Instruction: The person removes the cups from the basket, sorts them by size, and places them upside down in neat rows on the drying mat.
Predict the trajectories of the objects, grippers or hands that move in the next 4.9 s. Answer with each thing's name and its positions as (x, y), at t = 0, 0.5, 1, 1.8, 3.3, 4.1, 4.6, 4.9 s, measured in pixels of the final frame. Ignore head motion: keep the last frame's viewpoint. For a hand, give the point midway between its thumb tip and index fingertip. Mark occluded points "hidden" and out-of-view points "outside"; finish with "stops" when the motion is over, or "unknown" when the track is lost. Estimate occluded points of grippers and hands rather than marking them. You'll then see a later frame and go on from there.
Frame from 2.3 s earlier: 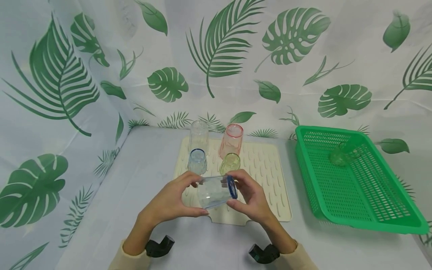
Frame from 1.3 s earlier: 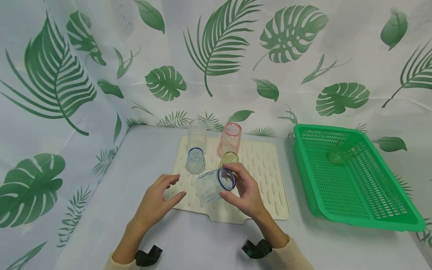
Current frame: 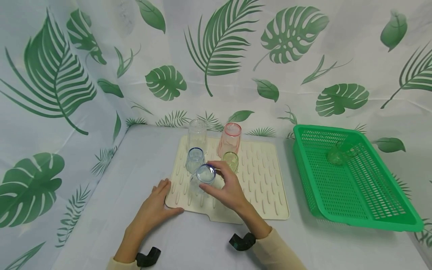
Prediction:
clear blue glass cup: (203, 178) (197, 179) (194, 179) stops
right hand: (212, 174) (204, 175) (200, 174) (199, 175) (212, 166) (229, 154) (243, 143) (251, 138)

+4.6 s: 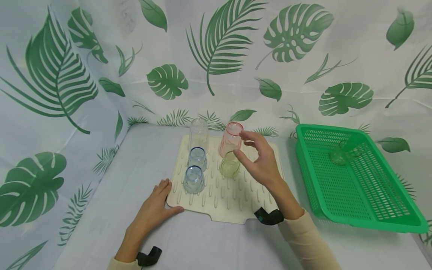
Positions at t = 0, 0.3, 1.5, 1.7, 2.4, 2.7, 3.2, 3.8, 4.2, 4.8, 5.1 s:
right hand: (245, 142) (253, 138) (306, 119) (316, 119) (347, 121) (355, 124) (365, 131) (370, 139) (370, 148) (362, 149) (361, 149)

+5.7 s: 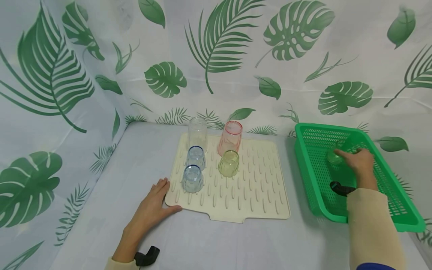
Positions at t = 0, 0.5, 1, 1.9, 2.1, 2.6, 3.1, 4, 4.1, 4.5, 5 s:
clear yellow-green glass cup: (341, 154) (340, 156) (344, 141) (343, 125) (341, 124) (332, 127) (318, 134) (301, 152) (299, 154) (295, 155) (289, 157)
right hand: (356, 150) (356, 148) (357, 136) (358, 119) (357, 118) (346, 120) (332, 129) (310, 149) (309, 150) (305, 153) (297, 155)

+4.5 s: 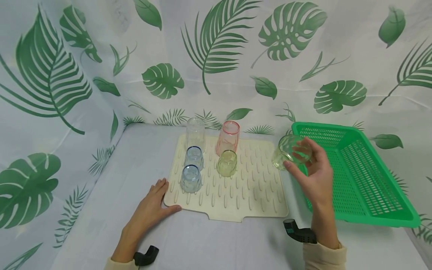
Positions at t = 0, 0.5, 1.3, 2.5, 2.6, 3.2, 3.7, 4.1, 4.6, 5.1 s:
clear yellow-green glass cup: (289, 152) (282, 154) (262, 161) (234, 177) (232, 178) (228, 182) (225, 184) (222, 186) (221, 186) (217, 183)
left hand: (182, 192) (188, 178) (214, 170) (228, 177) (228, 177) (231, 182) (232, 183) (233, 187) (232, 185) (227, 182)
right hand: (301, 151) (293, 153) (271, 159) (242, 176) (240, 177) (236, 181) (234, 184) (232, 186) (223, 191) (220, 193)

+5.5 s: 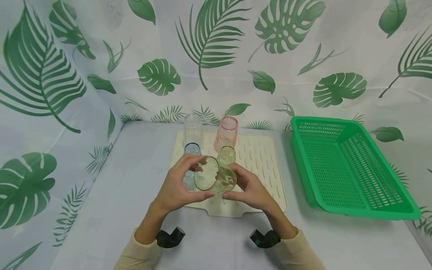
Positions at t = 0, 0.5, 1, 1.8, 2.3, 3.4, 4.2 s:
clear yellow-green glass cup: (216, 175) (224, 175) (232, 178) (243, 173) (239, 173) (235, 181) hidden
left hand: (219, 175) (220, 180) (223, 181) (197, 174) (187, 179) (186, 189) unknown
right hand: (228, 183) (240, 173) (250, 168) (254, 163) (248, 164) (245, 171) unknown

